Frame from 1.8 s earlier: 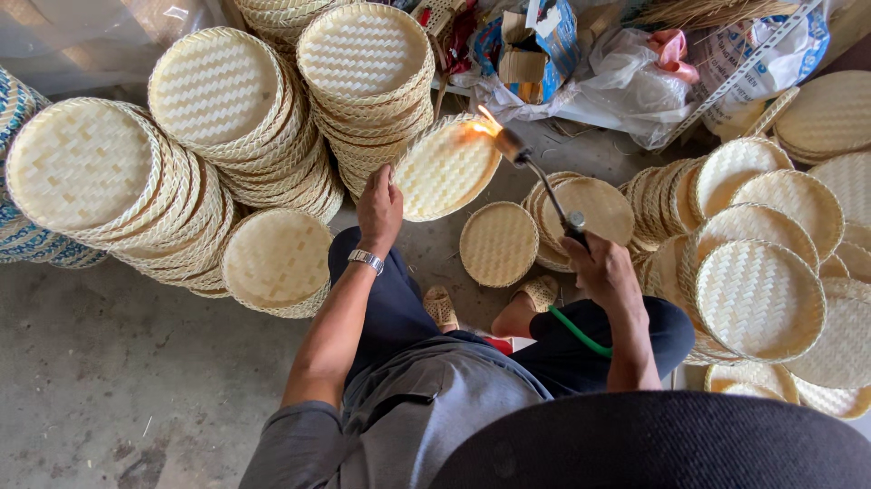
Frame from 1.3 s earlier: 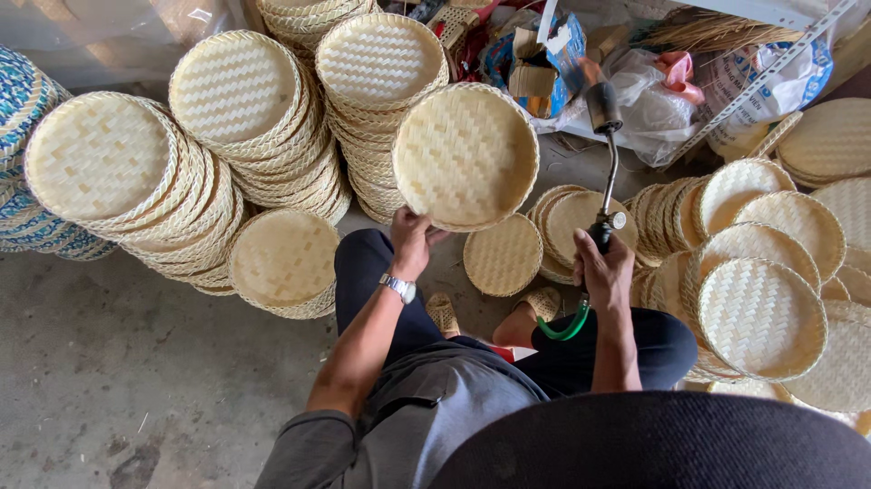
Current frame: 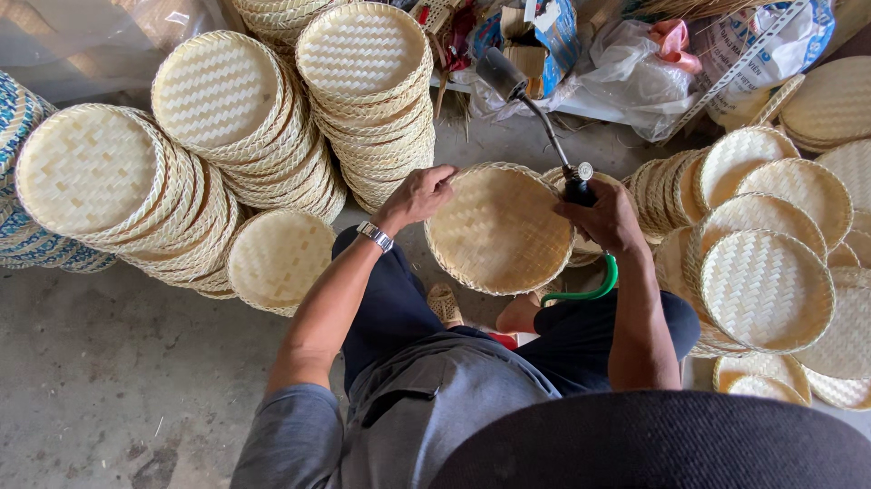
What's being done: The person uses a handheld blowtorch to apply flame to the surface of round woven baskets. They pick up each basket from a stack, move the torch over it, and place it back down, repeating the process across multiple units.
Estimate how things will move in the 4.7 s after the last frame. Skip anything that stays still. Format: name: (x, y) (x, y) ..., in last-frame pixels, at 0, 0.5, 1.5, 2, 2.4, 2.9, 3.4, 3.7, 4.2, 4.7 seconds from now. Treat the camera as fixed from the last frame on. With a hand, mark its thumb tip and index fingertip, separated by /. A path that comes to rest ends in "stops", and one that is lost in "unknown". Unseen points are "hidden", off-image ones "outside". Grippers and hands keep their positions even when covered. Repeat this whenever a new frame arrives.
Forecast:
gas blowtorch with green hose: (562, 158) (518, 203) (528, 208) (540, 196) (548, 188) (552, 170) (547, 170) (548, 171) (545, 155) (540, 161)
round woven bamboo basket: (499, 228) (465, 160) (423, 105) (419, 107) (413, 105) (417, 122) (418, 124) (416, 124) (420, 135) (424, 146)
left hand: (448, 186)/(449, 182) (418, 183)/(413, 184) (384, 165)/(378, 170) (379, 166)/(374, 164) (374, 165)/(368, 167) (376, 176)/(370, 179) (379, 179)/(375, 181) (373, 176)/(368, 181) (374, 181)/(370, 182) (374, 181)/(374, 173)
right hand: (558, 207)/(567, 205) (540, 238)/(543, 239) (539, 244)/(545, 239) (556, 228)/(562, 244) (558, 217)/(567, 236) (564, 197)/(575, 221) (561, 200)/(572, 223) (563, 201)/(576, 226) (561, 190)/(568, 216) (558, 193)/(565, 218)

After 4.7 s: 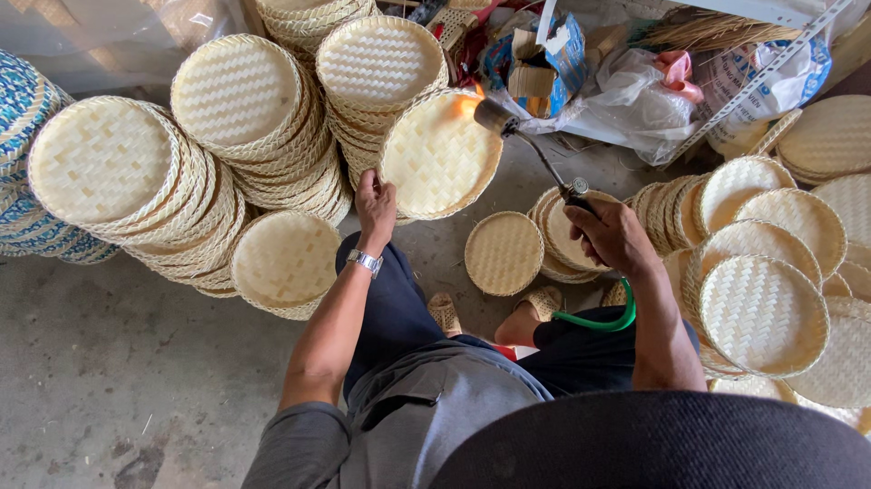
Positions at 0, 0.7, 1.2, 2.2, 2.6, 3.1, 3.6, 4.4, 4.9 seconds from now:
gas blowtorch with green hose: (555, 175) (560, 210) (508, 195) (559, 189) (517, 208) (607, 211) (619, 226) (581, 212) (568, 210)
round woven bamboo basket: (440, 153) (438, 146) (463, 160) (441, 146) (461, 167) (486, 243) (483, 212) (458, 166) (432, 155)
left hand: (388, 184)/(389, 177) (389, 178)/(387, 181) (412, 184)/(414, 185) (394, 180)/(393, 184) (408, 187)/(389, 157) (477, 244)/(478, 226) (479, 208)/(466, 217) (408, 153)/(406, 180) (367, 150)/(376, 158)
right hand: (572, 207)/(577, 232) (573, 242)/(578, 269) (533, 226)/(538, 243) (567, 225)/(569, 250) (537, 241)/(542, 260) (606, 244)/(602, 268) (619, 259)/(614, 280) (589, 249)/(590, 272) (584, 251)/(586, 273)

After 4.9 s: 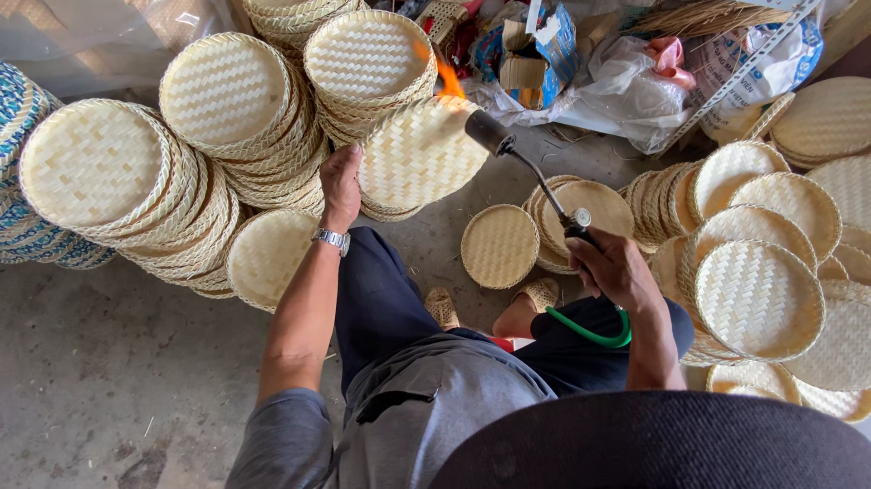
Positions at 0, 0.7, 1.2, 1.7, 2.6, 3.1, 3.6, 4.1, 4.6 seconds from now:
gas blowtorch with green hose: (555, 202) (557, 206) (555, 209) (542, 221) (553, 200) (565, 180) (552, 173) (530, 192) (539, 193)
round woven bamboo basket: (421, 152) (397, 153) (388, 141) (387, 119) (403, 133) (416, 151) (424, 160) (435, 153) (450, 148)
left hand: (354, 150)/(365, 157) (312, 145)/(329, 146) (309, 150)/(320, 137) (313, 150)/(323, 138) (320, 138)/(335, 134) (349, 145)/(355, 164) (375, 162)/(388, 174) (412, 173)/(418, 164) (416, 180)/(421, 167)
right hand: (572, 242)/(575, 265) (581, 241)/(584, 265) (580, 245)/(584, 271) (567, 258)/(572, 280) (575, 241)/(580, 265) (585, 213)/(591, 240) (576, 213)/(584, 237) (554, 224)/(566, 241) (572, 226)/(578, 243)

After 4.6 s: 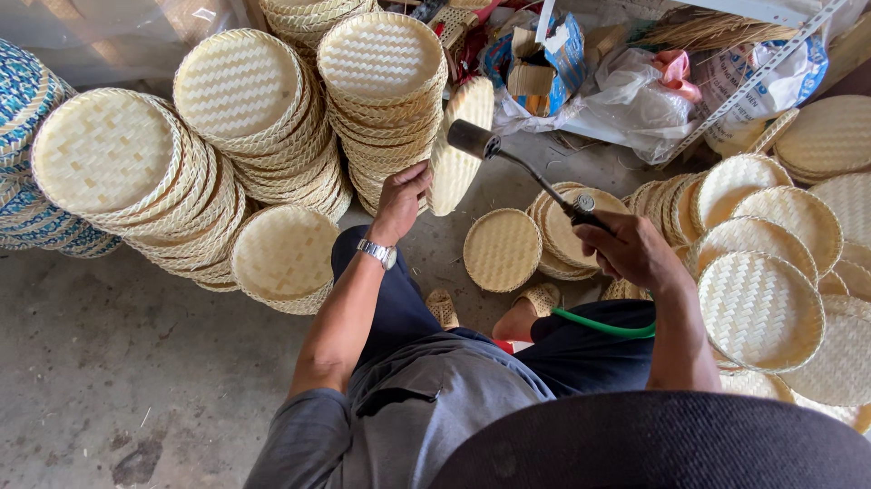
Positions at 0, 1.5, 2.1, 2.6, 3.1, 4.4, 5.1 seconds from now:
gas blowtorch with green hose: (550, 192) (573, 183) (571, 175) (623, 178) (610, 183) (636, 160) (626, 147)
round woven bamboo basket: (460, 145) (433, 132) (446, 133) (282, 163) (283, 246) (270, 254) (270, 254)
left hand: (425, 176)/(430, 163) (366, 147)/(370, 141) (384, 139)/(390, 129) (220, 220)/(220, 214) (312, 293)/(319, 282) (481, 247)/(474, 230) (506, 273)/(502, 288)
right hand: (581, 225)/(586, 243) (591, 217)/(593, 242) (587, 216)/(592, 238) (623, 217)/(617, 239) (613, 225)/(610, 249) (631, 191)/(621, 206) (616, 179)/(612, 195)

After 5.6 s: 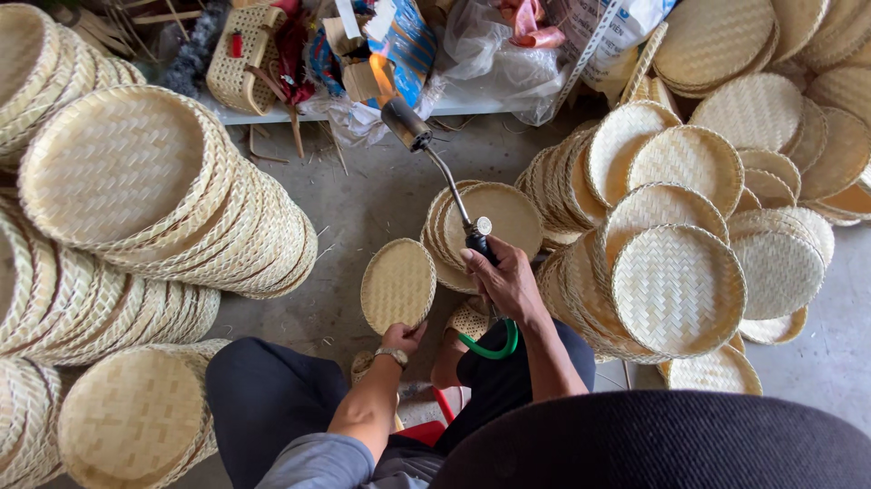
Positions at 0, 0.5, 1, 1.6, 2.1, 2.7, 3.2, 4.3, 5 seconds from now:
gas blowtorch with green hose: (460, 206) (466, 237) (467, 283) (415, 337) (418, 325) (416, 309) (415, 310) (429, 301) (451, 297)
round woven bamboo basket: (397, 287) (374, 292) (321, 252) (223, 190) (209, 197) (216, 213) (220, 219) (261, 249) (319, 264)
left hand: (411, 314)/(417, 314) (354, 339)/(350, 329) (301, 322)/(290, 310) (227, 292)/(212, 285) (211, 299)/(198, 296) (197, 316)/(181, 312) (188, 316)/(174, 312) (189, 313)/(176, 302) (244, 297)/(233, 271)
right hand: (465, 251)/(470, 265) (479, 275)/(475, 297) (485, 322)/(484, 343) (447, 385)/(456, 395) (443, 366)/(457, 385) (447, 351)/(462, 375) (444, 348)/(460, 376) (460, 335)/(469, 364) (472, 326)/(479, 356)

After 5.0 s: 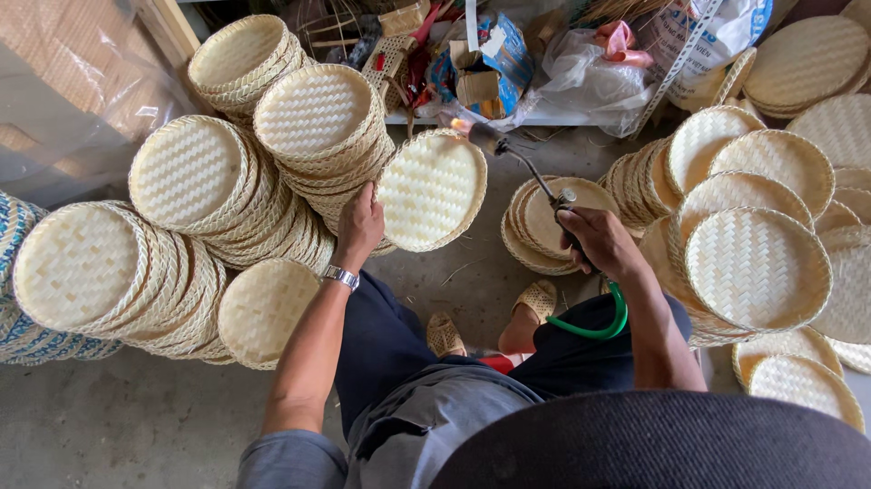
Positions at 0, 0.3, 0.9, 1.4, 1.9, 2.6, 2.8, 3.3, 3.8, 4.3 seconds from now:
gas blowtorch with green hose: (547, 190) (534, 195) (498, 223) (562, 204) (527, 194) (500, 219) (493, 228) (496, 239) (496, 228) (506, 215)
round woven bamboo basket: (430, 189) (444, 195) (447, 202) (457, 226) (476, 263) (436, 185) (428, 164) (363, 131) (362, 140) (368, 158)
left hand: (376, 202)/(372, 182) (394, 200)/(392, 182) (404, 212)/(399, 203) (426, 281)/(422, 270) (418, 273)/(408, 246) (396, 221)/(394, 219) (392, 214)/(391, 214) (356, 206)/(351, 205) (353, 214)/(349, 219) (353, 226)/(348, 227)
right hand: (563, 212)/(564, 242) (558, 218)/(561, 248) (524, 248)/(531, 271) (534, 245)/(547, 252) (525, 246)/(539, 240) (530, 251)/(536, 260) (513, 266)/(524, 270) (517, 272)/(525, 273) (521, 255)/(527, 261) (527, 238)/(539, 248)

